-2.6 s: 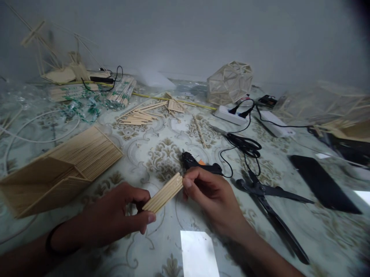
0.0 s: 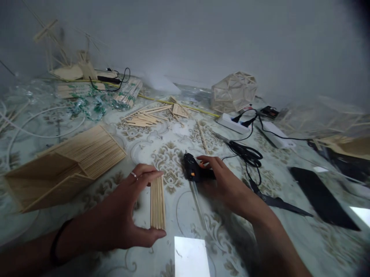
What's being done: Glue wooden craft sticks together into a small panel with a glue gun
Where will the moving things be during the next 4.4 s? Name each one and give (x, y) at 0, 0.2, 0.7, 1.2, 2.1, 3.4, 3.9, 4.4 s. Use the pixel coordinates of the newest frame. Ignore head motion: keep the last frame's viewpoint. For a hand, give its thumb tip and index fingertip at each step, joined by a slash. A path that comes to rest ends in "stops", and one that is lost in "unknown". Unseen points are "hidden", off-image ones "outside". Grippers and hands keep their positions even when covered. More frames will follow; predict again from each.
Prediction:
small panel of wooden craft sticks: (157, 202) (160, 198) (154, 192) (151, 189) (152, 188) (153, 189) stops
black hot glue gun: (195, 168) (195, 167) (205, 187) (196, 195) (196, 197) (194, 191) stops
left hand: (157, 226)/(163, 174) (161, 228)/(163, 169) (159, 216)/(152, 166) (160, 214)/(150, 167) (162, 220)/(155, 172) (161, 226)/(154, 175) stops
right hand: (205, 179)/(197, 161) (203, 175)/(200, 160) (196, 197)/(191, 200) (188, 204)/(184, 204) (189, 206)/(184, 208) (184, 201)/(180, 196) (183, 199)/(181, 199) (181, 196)/(181, 197)

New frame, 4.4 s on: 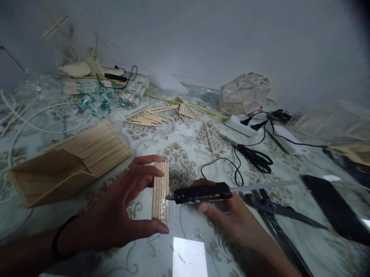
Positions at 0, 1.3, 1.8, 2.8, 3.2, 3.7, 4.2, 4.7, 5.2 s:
black hot glue gun: (201, 193) (204, 187) (203, 193) (203, 202) (206, 208) (202, 191) (202, 196) (201, 192) (201, 190)
left hand: (164, 231)/(161, 179) (165, 240)/(163, 182) (164, 254)/(158, 173) (163, 230)/(160, 170) (164, 230)/(159, 171) (163, 225)/(157, 172) (159, 226)/(158, 174) (157, 220)/(162, 176) (159, 222)/(163, 177)
right hand: (189, 200)/(187, 200) (192, 192)/(191, 197) (191, 205)/(187, 200) (189, 213)/(184, 209) (196, 225)/(186, 212) (188, 201)/(185, 198) (189, 204)/(185, 204) (187, 196)/(185, 196) (187, 194)/(186, 194)

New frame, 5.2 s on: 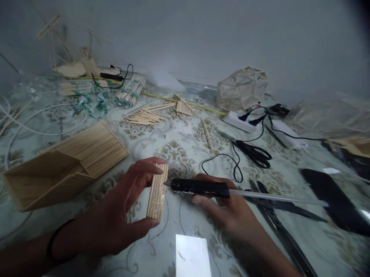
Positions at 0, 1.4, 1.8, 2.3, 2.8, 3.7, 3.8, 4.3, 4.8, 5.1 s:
small panel of wooden craft sticks: (157, 192) (157, 200) (157, 202) (156, 200) stops
left hand: (157, 222)/(159, 176) (159, 237)/(158, 174) (158, 245)/(157, 174) (160, 246)/(157, 171) (163, 242)/(158, 172) (158, 239)/(154, 171) (157, 241)/(153, 171) (159, 236)/(154, 171) (160, 237)/(154, 171) (159, 241)/(153, 171)
right hand: (185, 192)/(184, 192) (188, 186)/(193, 192) (188, 188)/(191, 190) (189, 189)/(190, 180) (189, 190)/(190, 176) (189, 191)/(186, 179) (189, 191)/(186, 179) (188, 193)/(188, 178) (188, 194)/(186, 182) (187, 195)/(185, 186)

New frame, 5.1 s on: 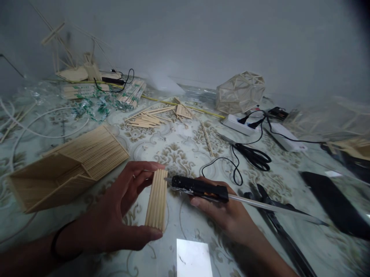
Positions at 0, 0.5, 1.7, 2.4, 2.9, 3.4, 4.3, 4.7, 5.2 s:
small panel of wooden craft sticks: (157, 200) (156, 199) (156, 197) (157, 198) (158, 198) (157, 197) (155, 196) (163, 198) (156, 189)
black hot glue gun: (199, 188) (199, 189) (199, 196) (195, 183) (195, 194) (195, 184) (213, 179) (207, 183) (210, 198)
left hand: (159, 243)/(153, 174) (160, 238)/(154, 173) (156, 235)/(151, 175) (158, 233)/(155, 174) (159, 234)/(155, 174) (160, 231)/(155, 174) (155, 229)/(154, 172) (160, 225)/(166, 180) (157, 213)/(159, 167)
right hand: (187, 197)/(184, 188) (186, 198)/(183, 190) (183, 203)/(179, 198) (181, 190)/(182, 192) (181, 203)/(178, 197) (182, 193)/(180, 192) (194, 180)/(181, 190) (191, 187)/(174, 193) (191, 202)/(183, 187)

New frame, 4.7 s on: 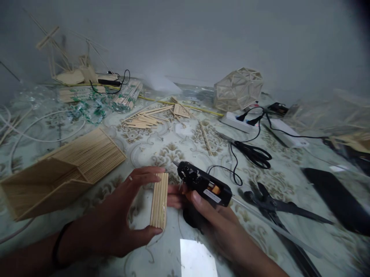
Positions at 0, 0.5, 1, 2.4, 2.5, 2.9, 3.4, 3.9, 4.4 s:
small panel of wooden craft sticks: (160, 201) (151, 191) (155, 191) (156, 194) (155, 194) (156, 196) (158, 199) (158, 201) (158, 202)
black hot glue gun: (203, 185) (207, 200) (202, 214) (202, 212) (202, 211) (204, 210) (205, 208) (205, 206) (205, 203)
left hand: (157, 228)/(161, 182) (153, 217)/(153, 169) (154, 217)/(153, 168) (156, 223)/(156, 176) (157, 225)/(157, 177) (157, 229)/(157, 181) (157, 231)/(159, 184) (156, 234)/(159, 187) (157, 234)/(161, 187)
right hand: (187, 189)/(171, 195) (187, 204)/(181, 189) (180, 234)/(175, 200) (178, 231)/(176, 201) (178, 231)/(176, 201) (179, 227)/(177, 199) (177, 224)/(177, 200) (177, 220)/(177, 197) (176, 215)/(175, 196)

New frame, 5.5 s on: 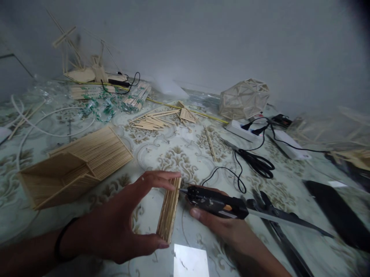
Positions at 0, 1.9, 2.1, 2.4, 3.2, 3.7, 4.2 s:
small panel of wooden craft sticks: (169, 209) (170, 213) (169, 211) (167, 210) (156, 196) (153, 183) (157, 184)
black hot glue gun: (216, 202) (219, 198) (210, 186) (200, 174) (188, 166) (180, 161) (180, 161)
left hand: (165, 248)/(176, 192) (167, 255)/(179, 195) (165, 250)/(177, 191) (163, 247)/(173, 188) (162, 243)/(160, 166) (158, 216)/(151, 157) (157, 210)/(157, 162)
right hand: (187, 209)/(186, 192) (190, 202)/(186, 188) unknown

